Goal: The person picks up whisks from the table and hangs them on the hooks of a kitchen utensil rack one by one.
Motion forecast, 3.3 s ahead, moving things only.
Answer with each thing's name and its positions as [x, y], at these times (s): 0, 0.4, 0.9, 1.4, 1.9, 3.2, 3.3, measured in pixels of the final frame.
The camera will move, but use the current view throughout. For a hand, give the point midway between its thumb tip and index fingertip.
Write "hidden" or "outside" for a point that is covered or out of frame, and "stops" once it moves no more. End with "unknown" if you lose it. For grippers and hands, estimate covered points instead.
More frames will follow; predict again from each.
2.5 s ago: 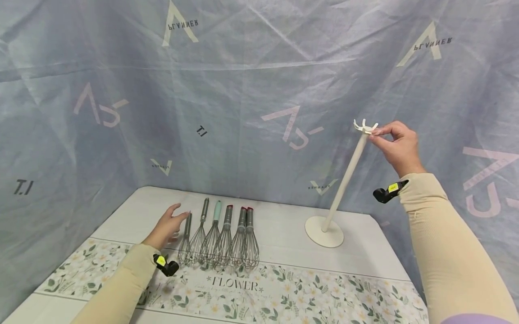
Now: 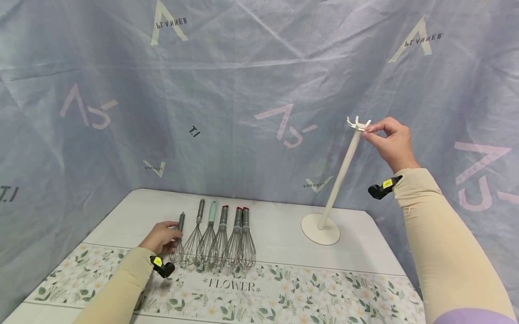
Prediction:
small steel whisk: [178, 238] [175, 233] [175, 225] [187, 207] [202, 193] [236, 158] hidden
left hand: [179, 230] [175, 225] [176, 215] [189, 197] [204, 183] [238, 148] unknown

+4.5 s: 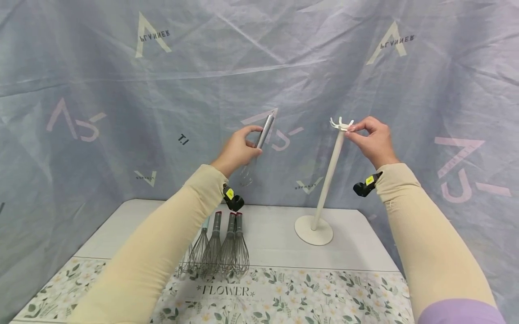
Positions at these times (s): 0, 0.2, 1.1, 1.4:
small steel whisk: [258, 148] [263, 148] [281, 146] [288, 147]
left hand: [264, 140] [269, 139] [286, 139] [294, 140]

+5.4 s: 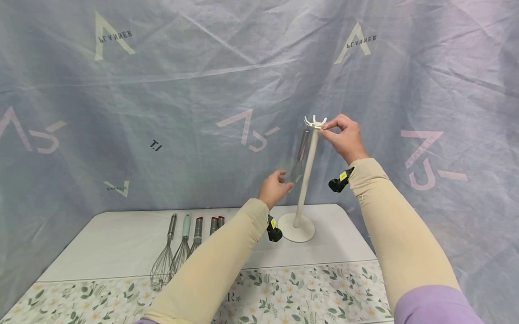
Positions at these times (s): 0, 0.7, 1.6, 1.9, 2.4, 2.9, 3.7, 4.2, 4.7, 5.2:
white rotating hook top of utensil rack: [315, 123] [316, 124] [314, 123] [315, 123] [313, 124] [306, 123] stops
left hand: [290, 177] [268, 177] [188, 198] [160, 218] [149, 239] [157, 242] [168, 233] [167, 230] [173, 231] [172, 229]
right hand: [323, 130] [324, 131] [322, 130] [322, 130] [317, 130] [310, 129] stops

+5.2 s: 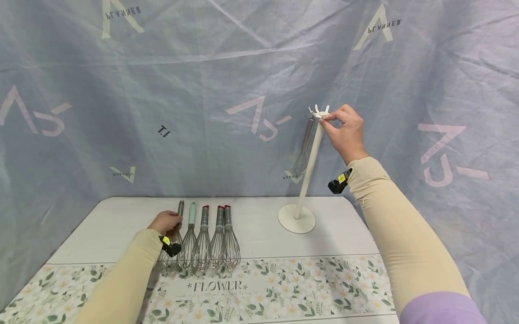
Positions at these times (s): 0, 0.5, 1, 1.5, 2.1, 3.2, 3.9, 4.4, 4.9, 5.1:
large steel whisk: [177, 232] [177, 231] [171, 223] [171, 209] [185, 193] [219, 161] [236, 157] [253, 154] [271, 153] [275, 154]
left hand: [178, 218] [179, 216] [173, 206] [174, 190] [186, 173] [224, 142] [241, 135] [258, 135] [279, 136] [283, 136]

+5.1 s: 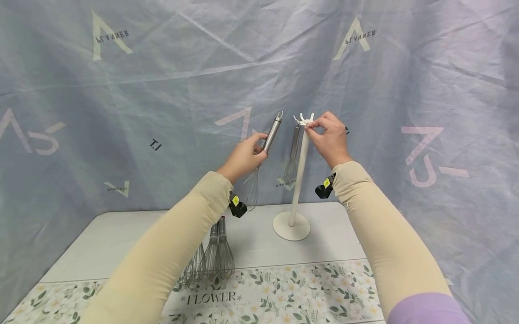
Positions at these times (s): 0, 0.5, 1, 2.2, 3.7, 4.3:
large steel whisk: [260, 161] [270, 161] [272, 164] [283, 170] [287, 169] [291, 169]
left hand: [269, 144] [279, 144] [282, 148] [286, 168] [288, 187] [289, 193]

